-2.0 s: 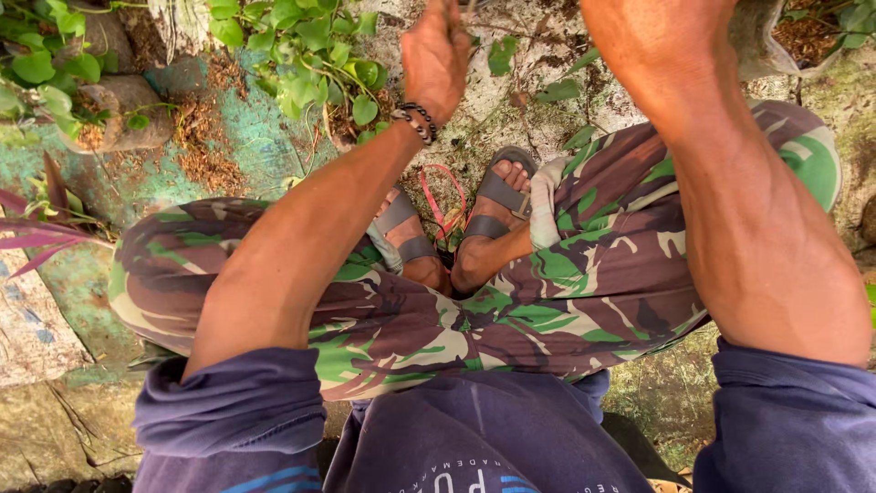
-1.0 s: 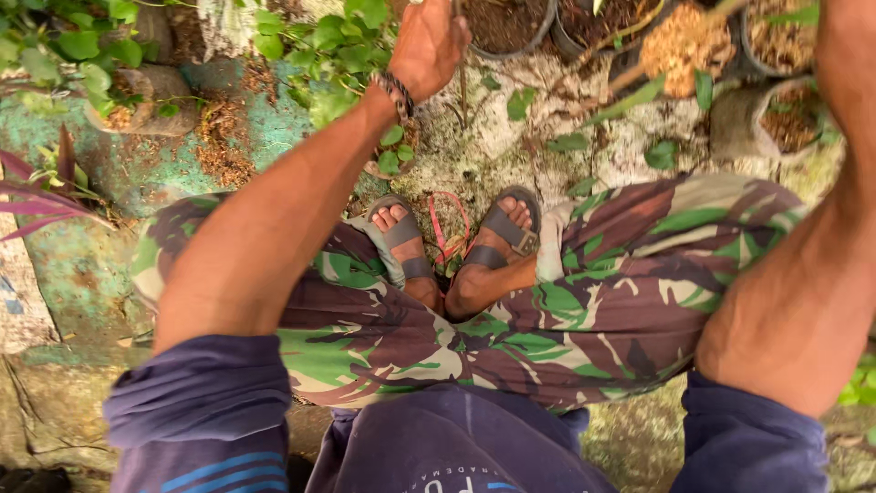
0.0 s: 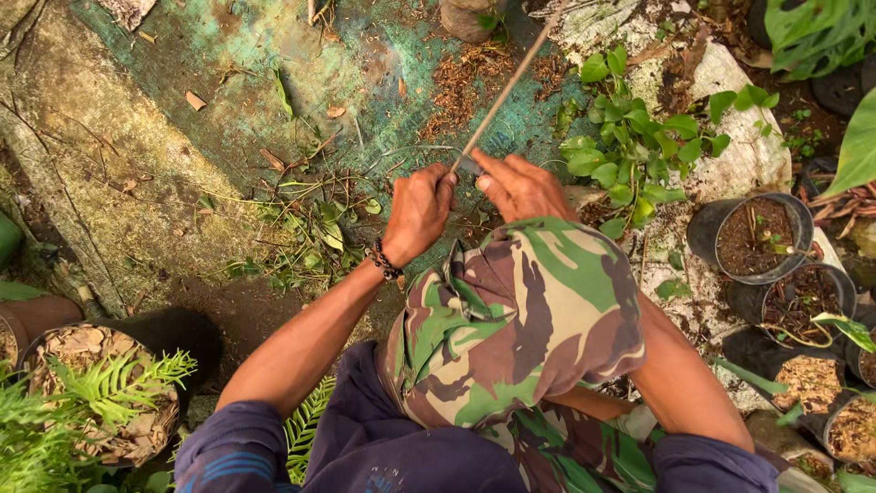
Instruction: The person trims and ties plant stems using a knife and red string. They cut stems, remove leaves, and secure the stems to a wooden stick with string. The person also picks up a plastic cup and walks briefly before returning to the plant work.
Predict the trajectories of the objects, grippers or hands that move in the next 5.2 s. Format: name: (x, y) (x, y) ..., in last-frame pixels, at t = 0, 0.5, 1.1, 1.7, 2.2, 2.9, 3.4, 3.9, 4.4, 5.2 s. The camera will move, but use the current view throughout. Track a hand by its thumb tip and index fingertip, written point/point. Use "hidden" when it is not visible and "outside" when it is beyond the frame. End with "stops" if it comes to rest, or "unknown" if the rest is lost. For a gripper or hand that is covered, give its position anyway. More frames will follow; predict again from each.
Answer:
thin wooden stick: (501, 99) (479, 112) (419, 203) (456, 179) (436, 228) (425, 223) (452, 175) (439, 231) (418, 197) (421, 237)
red-handled knife: (472, 167) (445, 172) (517, 103) (442, 212) (497, 163) (466, 189) (444, 208) (495, 156) (494, 149) (492, 137)
left hand: (452, 177)/(451, 185) (426, 190)/(432, 197) (352, 278)/(363, 276) (436, 222)/(447, 218) (391, 281)/(408, 261) (351, 291)/(374, 274) (427, 215)/(442, 200) (411, 259)/(431, 239) (378, 254)/(395, 231) (380, 281)/(405, 258)
right hand: (484, 180)/(479, 149) (456, 184)/(453, 157) (517, 113)/(515, 102) (451, 217)/(450, 201) (498, 165)/(494, 156) (508, 138)/(509, 142) (455, 211)/(454, 199) (493, 170)/(491, 167) (481, 172)/(481, 166) (501, 145)/(498, 143)

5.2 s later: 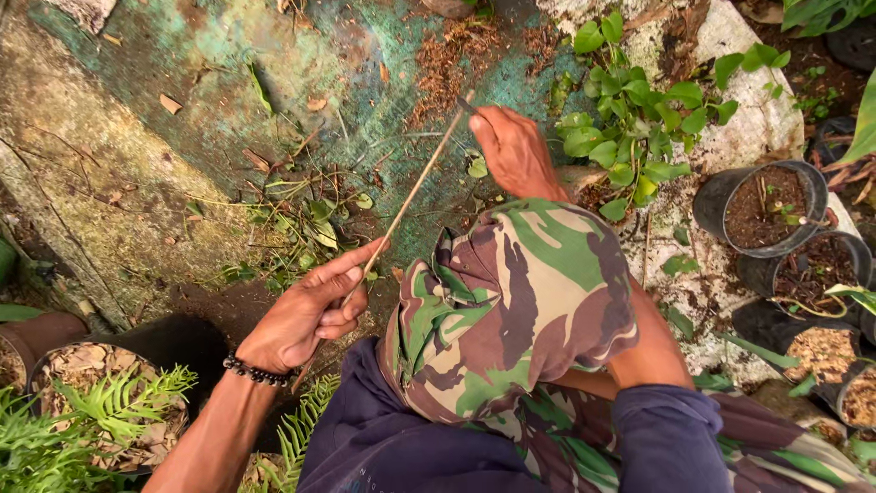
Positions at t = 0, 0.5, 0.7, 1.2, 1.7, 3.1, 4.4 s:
thin wooden stick: (397, 223) (393, 197) (389, 203) (413, 60) (472, 93) (405, 164) (378, 222)
red-handled knife: (469, 110) (499, 118) (496, 130) (483, 157) (446, 140) hidden hidden
left hand: (356, 272)/(383, 245) (338, 267)/(363, 241) (328, 227)/(375, 209) (424, 129)/(432, 109) (430, 172)/(424, 177) (349, 253)/(349, 237) (374, 232)/(391, 203)
right hand: (478, 118)/(477, 116) (482, 117)/(488, 91) (469, 136)/(471, 120) (459, 158)/(471, 125) (458, 140)/(458, 115) (495, 75)/(493, 71) (497, 100)/(492, 86)

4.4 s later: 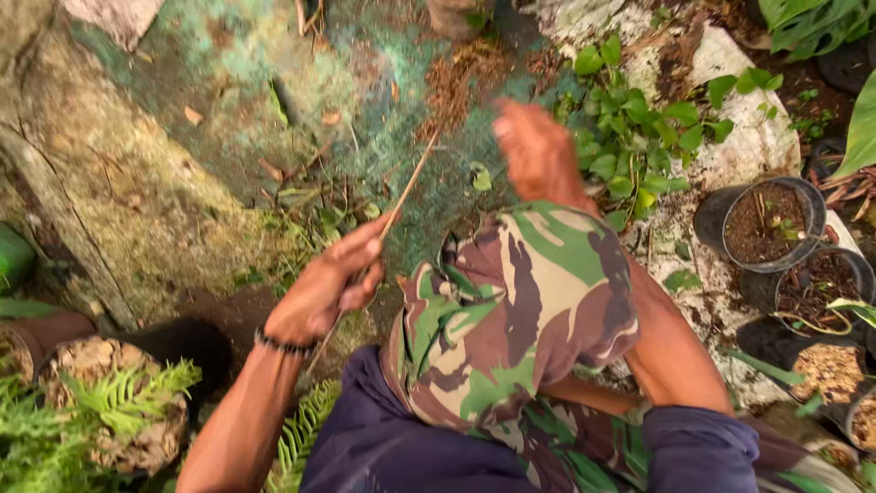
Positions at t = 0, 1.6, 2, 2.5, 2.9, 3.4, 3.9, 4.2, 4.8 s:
thin wooden stick: (383, 233) hidden outside (829, 399) (768, 335) (667, 312) stops
red-handled knife: hidden (670, 285) hidden hidden hidden (634, 253) (612, 247) (608, 261) (528, 278)
left hand: (379, 243)/(397, 216) outside outside (746, 350)/(767, 343) (701, 315)/(722, 304) (599, 177)/(606, 179) (580, 169)/(580, 163) (507, 192)/(503, 186) (477, 255)/(479, 233)
right hand: (502, 121)/(498, 108) (655, 258)/(650, 270) (605, 272)/(614, 265) (574, 271)/(584, 259) (592, 256)/(592, 245) (626, 244)/(640, 221) (607, 245)/(619, 230) (596, 269)/(613, 253) (530, 302)/(534, 276)

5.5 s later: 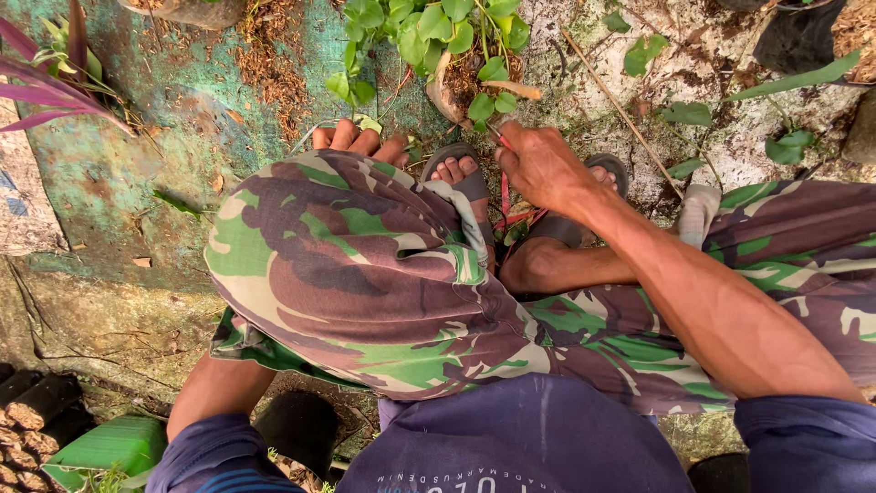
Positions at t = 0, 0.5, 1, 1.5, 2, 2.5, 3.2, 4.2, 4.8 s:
red-handled knife: (501, 140) (483, 137) (485, 127) (506, 131) (526, 135) (543, 139) (519, 86) (556, 58) (570, 61)
leafy vine cutting: (350, 82) (351, 87) (262, 89) (80, 54) outside hidden hidden hidden hidden
left hand: (403, 176)/(392, 146) (406, 143)/(400, 131) (198, 110)/(196, 102) outside outside (402, 43)/(410, 51) (458, 83)/(461, 68) (279, 116)/(275, 110) (458, 62)/(446, 42)
right hand: (507, 151)/(514, 147) (490, 153)/(495, 149) (492, 140)/(496, 132) (501, 131)/(502, 121) (504, 115)/(509, 105) (555, 148)/(557, 144) (506, 92)/(492, 66) (531, 65)/(524, 48) (551, 67)/(549, 50)

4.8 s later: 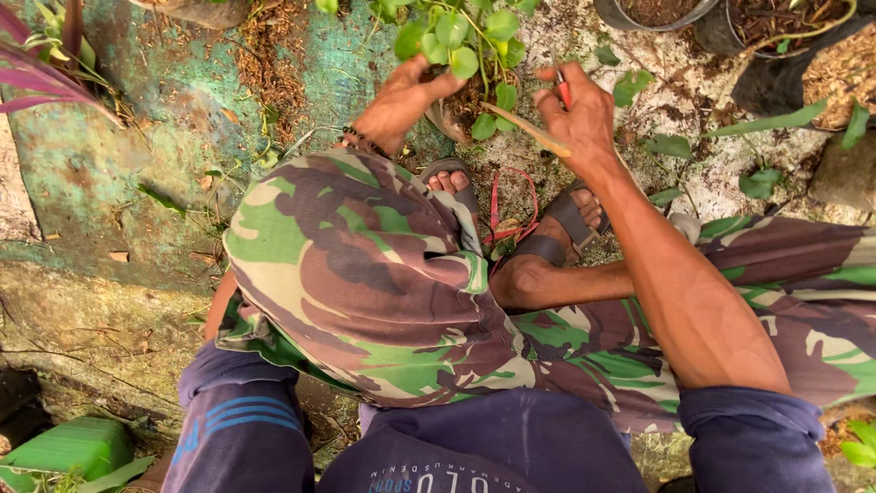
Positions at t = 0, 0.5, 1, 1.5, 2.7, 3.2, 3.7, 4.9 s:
red-handled knife: (563, 90) (575, 98) (559, 112) (559, 116) (543, 167) stops
left hand: (457, 83)/(445, 63) (450, 75)/(449, 44) (443, 77)/(439, 37) (437, 80)/(434, 42) (449, 130)/(441, 111) (387, 97)/(395, 69) (435, 137)/(428, 130) (439, 122)/(435, 137)
right hand: (544, 95)/(543, 79) (556, 109)/(560, 80) (533, 136)/(547, 98) (531, 128)/(532, 99) (571, 115)/(572, 108) (584, 103)/(586, 93) (541, 85)/(540, 89) (540, 124)/(534, 131)

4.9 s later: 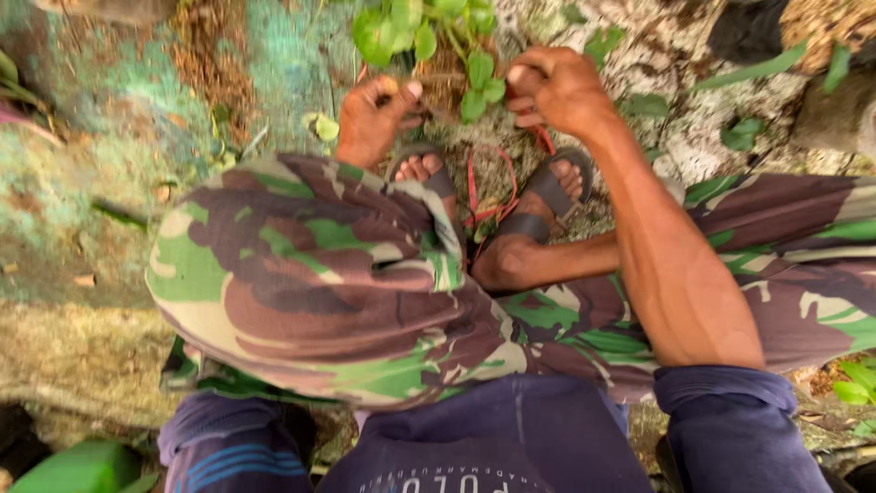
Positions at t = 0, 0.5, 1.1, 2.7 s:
red string: (487, 192) (468, 198) (330, 116) (187, 146)
left hand: (409, 84)/(406, 101) (401, 114)/(401, 128) (193, 93)/(148, 77) (157, 178)/(163, 179)
right hand: (517, 76)/(511, 84) (441, 169)/(445, 171) (390, 146)/(391, 151) unknown

